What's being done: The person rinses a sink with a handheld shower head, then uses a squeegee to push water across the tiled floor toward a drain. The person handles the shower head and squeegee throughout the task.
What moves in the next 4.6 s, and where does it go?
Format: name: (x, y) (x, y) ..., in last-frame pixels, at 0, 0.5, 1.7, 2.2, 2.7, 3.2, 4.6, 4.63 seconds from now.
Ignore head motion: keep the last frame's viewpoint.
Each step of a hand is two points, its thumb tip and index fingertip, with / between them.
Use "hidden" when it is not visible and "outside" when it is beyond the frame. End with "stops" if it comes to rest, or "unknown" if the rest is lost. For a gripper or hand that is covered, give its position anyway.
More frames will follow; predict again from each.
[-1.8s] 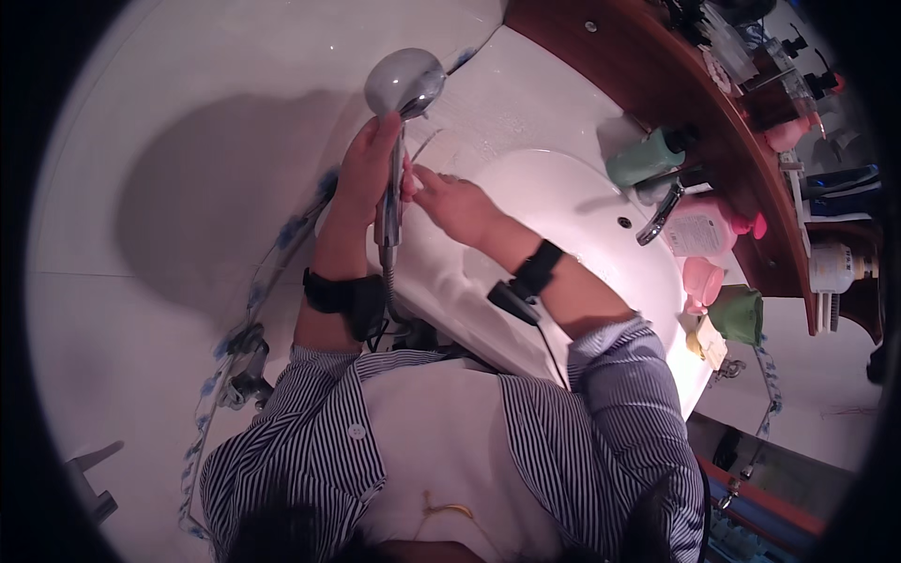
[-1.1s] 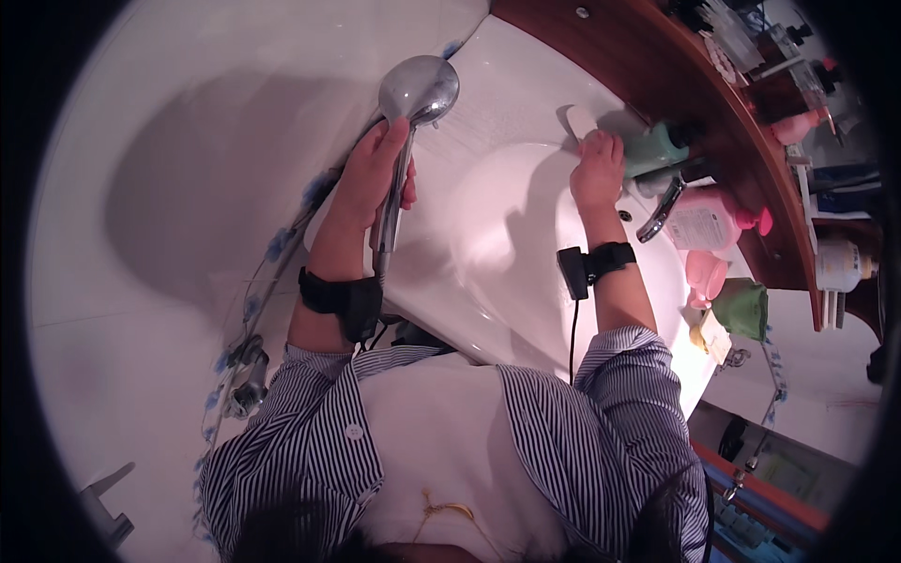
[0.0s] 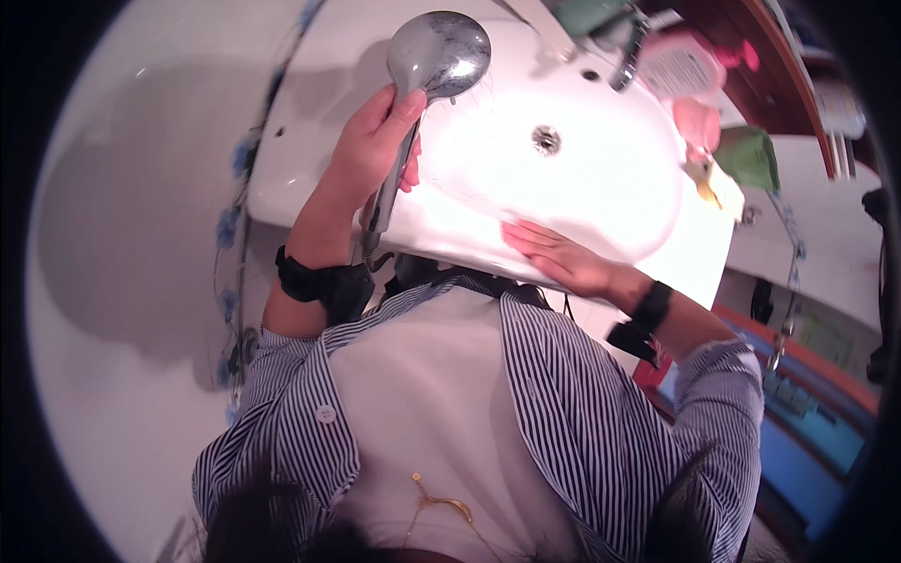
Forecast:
chrome handheld shower head: (427, 84) (633, 193) (558, 208) (365, 172) (509, 153) (688, 243) (700, 237) (701, 237)
left hand: (420, 93)/(423, 115) (629, 191)/(617, 209) (550, 216)/(541, 228) (355, 183)/(368, 198) (502, 158)/(497, 177) (688, 248)/(668, 256) (703, 238)/(687, 253) (703, 239)/(688, 253)
right hand: (539, 264)/(512, 240) (529, 274)/(501, 259) (580, 279)/(550, 244) (445, 196)/(411, 175) (539, 218)/(516, 190) (662, 240)/(685, 213) (685, 254)/(697, 230) (683, 251)/(696, 227)

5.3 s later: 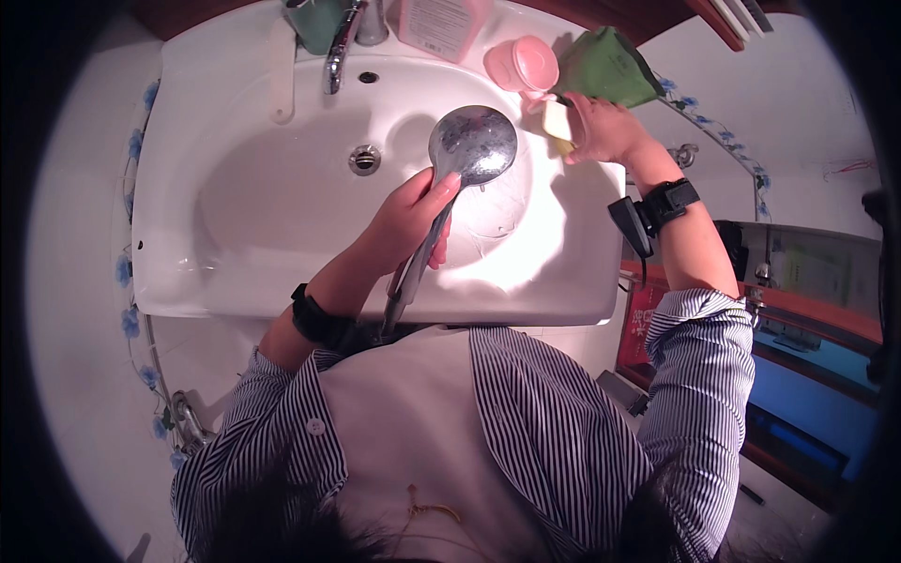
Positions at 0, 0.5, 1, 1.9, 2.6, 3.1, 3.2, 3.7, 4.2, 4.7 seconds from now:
chrome handheld shower head: (459, 170) (444, 159) (433, 158) (441, 167) (441, 170) (448, 170) stops
pale yellow soap bar: (563, 121) (565, 214) stops
small yellow jar: (562, 145) (557, 235) hidden hidden hidden hidden hidden (528, 236) stops
small pink plastic container: (521, 66) (521, 66) (519, 67) (301, 169) stops
green refill pouch: (607, 70) (607, 70) (607, 70) (589, 72) (318, 115) (341, 142) stops
pink pump bottle: (441, 24) (441, 24) (441, 24) (441, 24) (441, 24) (441, 24) (398, 0) (420, 9) (171, 61) outside
left hand: (454, 176)/(456, 200) (433, 163)/(441, 189) (441, 159)/(444, 184) (448, 170)/(444, 190) (454, 179)/(451, 198) (454, 177)/(451, 193) (455, 176)/(452, 192) (457, 169)/(455, 189) (464, 173)/(461, 184) (460, 180)/(454, 193)
right hand: (575, 155)/(572, 98) (574, 236)/(578, 196) (528, 87)/(538, 79) (627, 59)/(636, 55) (367, 95)/(369, 92) (377, 51)/(392, 38) outside (455, 2)/outside (206, 26)/outside outside

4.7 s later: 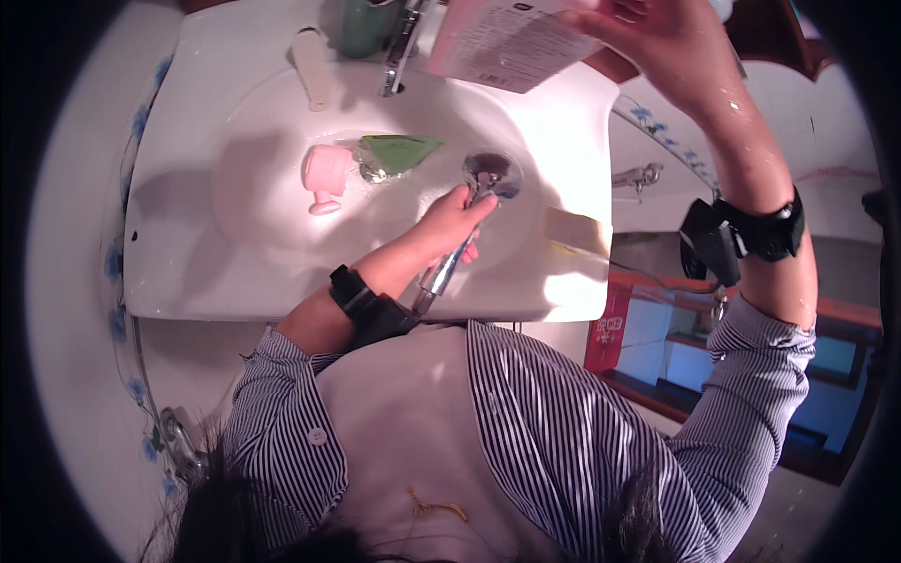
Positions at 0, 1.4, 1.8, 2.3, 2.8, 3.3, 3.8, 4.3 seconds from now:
chrome handheld shower head: (484, 189) (476, 167) (480, 168) (477, 109) (444, 85) (463, 90) (431, 82) (432, 87)
pink pump bottle: (514, 38) (235, 29) (250, 31) stops
left hand: (494, 199)/(482, 210) (502, 190)/(498, 198) (504, 196)/(492, 200) (487, 121)/(478, 133) (461, 102)/(447, 109) (472, 109)/(459, 118) (442, 96)/(438, 113) (446, 100)/(437, 114)
right hand: (582, 19)/outside (246, 9)/outside (247, 17)/outside outside (464, 108)/(456, 76) (458, 106)/(435, 97) (450, 104)/(427, 98) (439, 115)/(419, 105)

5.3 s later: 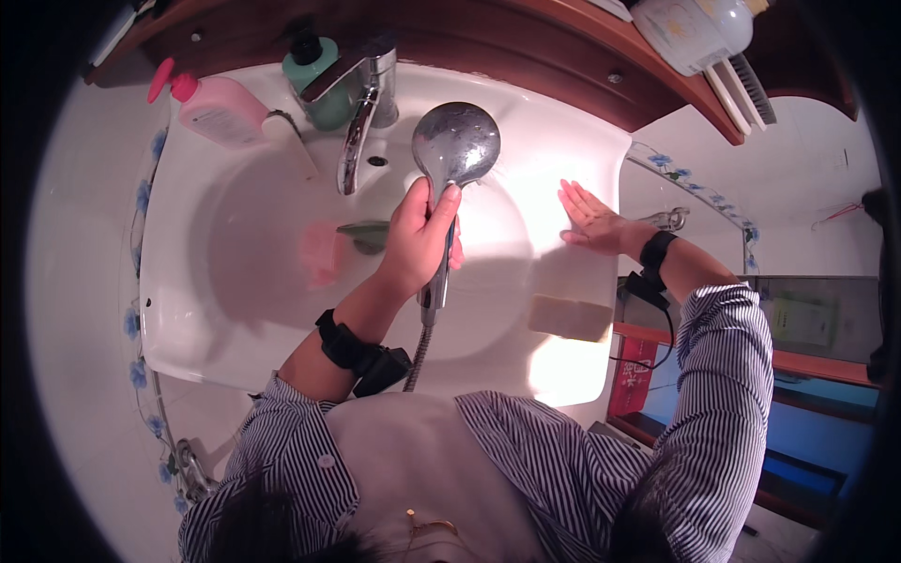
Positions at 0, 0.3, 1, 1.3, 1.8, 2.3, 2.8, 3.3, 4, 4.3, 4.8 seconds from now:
chrome handheld shower head: (450, 172) (466, 165) (489, 169) (477, 168) (488, 172) (497, 180) (494, 179) (531, 194) (520, 204) (553, 220) (556, 202)
left hand: (453, 189)/(448, 209) (471, 179)/(466, 197) (492, 181)/(488, 195) (482, 179)/(479, 193) (496, 184)/(488, 198) (505, 195)/(492, 212) (503, 197)/(492, 213) (530, 211)/(521, 226) (524, 215)/(508, 231) (549, 233)/(533, 248) (560, 214)/(537, 227)
right hand: (568, 234)/(562, 192) (540, 205)/(525, 170) (508, 193)/(490, 163) (531, 219)/(510, 188) (522, 200)/(506, 161) (555, 175)/(534, 149) (578, 192)/(569, 159) (534, 209)/(524, 173) (564, 260)/(573, 221) (582, 223)/(587, 189) (582, 221)/(590, 190)

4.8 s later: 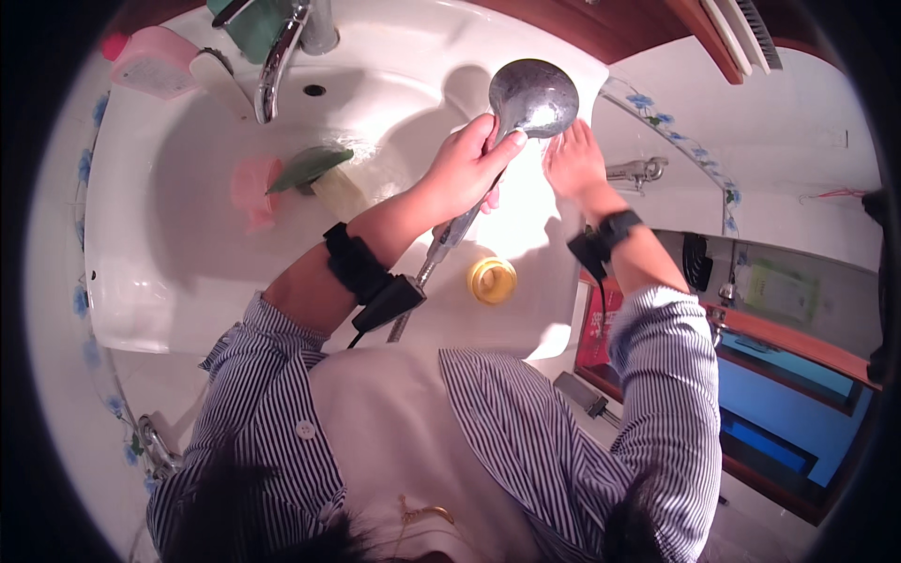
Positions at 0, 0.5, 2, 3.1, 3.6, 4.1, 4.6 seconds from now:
chrome handheld shower head: (518, 124) (539, 121) (506, 108) (514, 148) (519, 150) (530, 155) (522, 152)
left hand: (523, 137)/(496, 152) (540, 131)/(524, 147) (511, 116)/(498, 135) (521, 156)/(507, 171) (525, 159)/(509, 177) (534, 166)/(522, 183) (529, 161)/(515, 180)
right hand: (551, 156)/(561, 124) (552, 165)/(563, 136) (483, 204)/(503, 160) (502, 279)/(521, 232) (538, 261)/(556, 222) (548, 259)/(564, 222) (548, 281)/(560, 246)

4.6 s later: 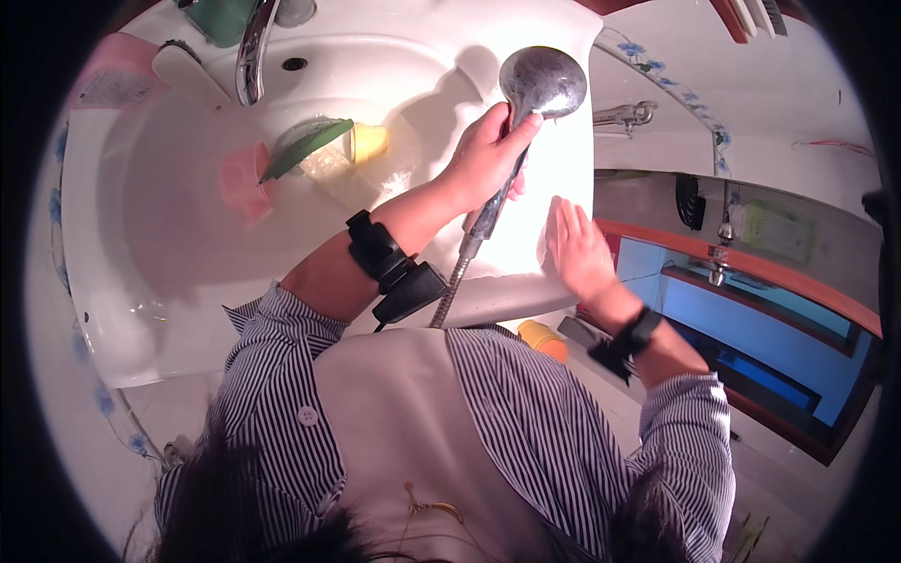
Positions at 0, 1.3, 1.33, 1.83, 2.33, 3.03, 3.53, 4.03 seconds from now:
chrome handheld shower head: (529, 108) (361, 193) (347, 191) (303, 192) (268, 186) (228, 178) (211, 173) (221, 169)
small yellow jar: (367, 142) (341, 156) (334, 158) (360, 85) (403, 2) (386, 13) stops
green refill pouch: (306, 149) (306, 149) (306, 149) (306, 149) (306, 149) (342, 175) (363, 214) outside
left hand: (538, 117)/(523, 137) (375, 199)/(371, 218) (356, 201)/(357, 220) (298, 206)/(310, 225) (261, 202)/(282, 213) (217, 193)/(247, 217) (198, 190)/(232, 215) (215, 188)/(243, 196)
right hand: (555, 234)/(565, 198) (442, 156)/(424, 115) (423, 153)/(403, 118) (432, 131)/(418, 118) (415, 23)/outside (389, 165)/(398, 146) (461, 95)/(435, 92) outside

